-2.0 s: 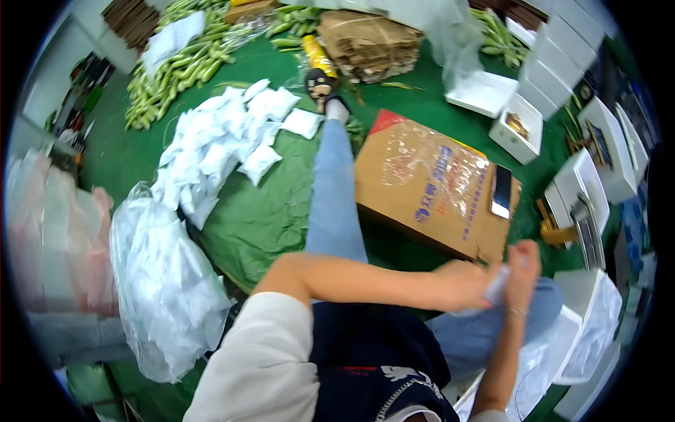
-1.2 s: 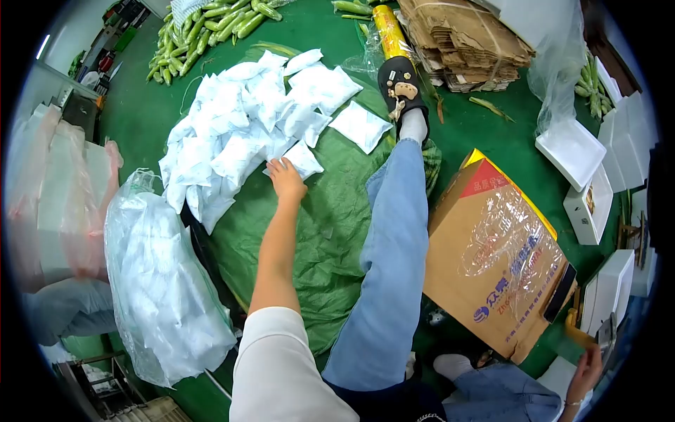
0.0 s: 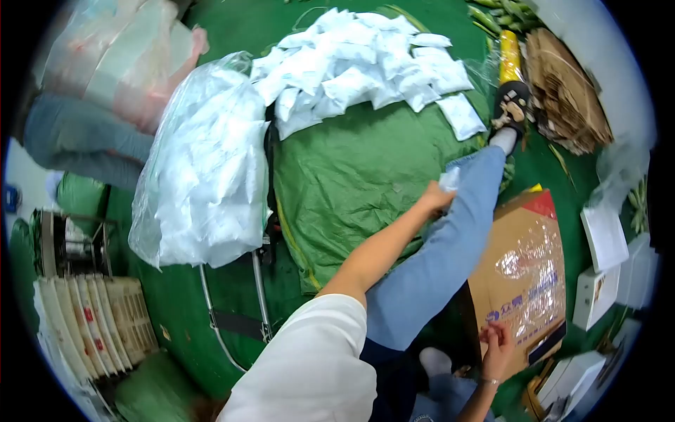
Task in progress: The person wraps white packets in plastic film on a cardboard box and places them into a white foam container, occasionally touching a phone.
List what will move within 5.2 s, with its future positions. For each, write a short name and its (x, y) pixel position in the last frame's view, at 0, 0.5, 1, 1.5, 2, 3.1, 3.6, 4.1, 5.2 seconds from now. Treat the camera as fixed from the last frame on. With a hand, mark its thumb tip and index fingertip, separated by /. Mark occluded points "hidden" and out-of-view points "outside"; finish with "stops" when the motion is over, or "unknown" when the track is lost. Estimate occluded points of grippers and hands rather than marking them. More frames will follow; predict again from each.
white packet: (450, 179) (447, 188) (529, 384) (585, 326) (575, 331) (504, 364) (563, 343) (509, 370) outside
clear plastic film: (524, 264) (524, 264) (524, 264) (516, 237) (534, 272) (523, 275) (535, 259) (529, 262) (531, 283)
left hand: (457, 193)/(436, 184) (412, 181)/(414, 160) (526, 311)/(521, 303) (506, 265)/(495, 264) (538, 295)/(565, 297) (509, 298)/(501, 296) (534, 318)/(548, 294) (500, 385)/(488, 377) (491, 406)/(487, 404)
right hand: (492, 329)/(492, 323) (491, 373)/(533, 351) (484, 351)/(537, 333) (541, 298)/(573, 294) (537, 308)/(555, 281) (472, 346)/(519, 329) (558, 287)/(541, 278) (534, 295)/(536, 276) outside

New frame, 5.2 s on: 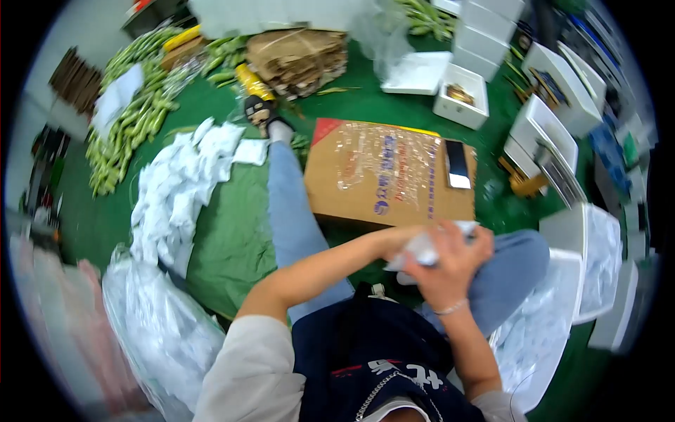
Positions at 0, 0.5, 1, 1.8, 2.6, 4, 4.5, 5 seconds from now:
white packet: (427, 247) (566, 339) hidden hidden hidden hidden hidden hidden
white packet: (251, 151) (251, 151) (251, 151) (248, 144) (382, 143) (369, 197) (396, 170) (376, 231)
clear plastic film: (382, 166) (382, 166) (382, 166) (382, 166) (354, 163) (380, 161) (367, 152) (368, 153)
left hand: (438, 231)/(448, 236) (535, 363)/(553, 345) (300, 130)/(298, 126) (245, 142)/(238, 154) (350, 185)/(334, 181) (383, 171)/(377, 181) (391, 178)/(385, 151) (394, 221)/(392, 247)
right hand: (412, 254)/(438, 234) (602, 332)/(593, 322) (575, 302)/(581, 295) (415, 174)/(414, 170) (392, 167)/(409, 132) (395, 209)/(394, 176) (382, 154)/(377, 162) (374, 164)/(366, 160)

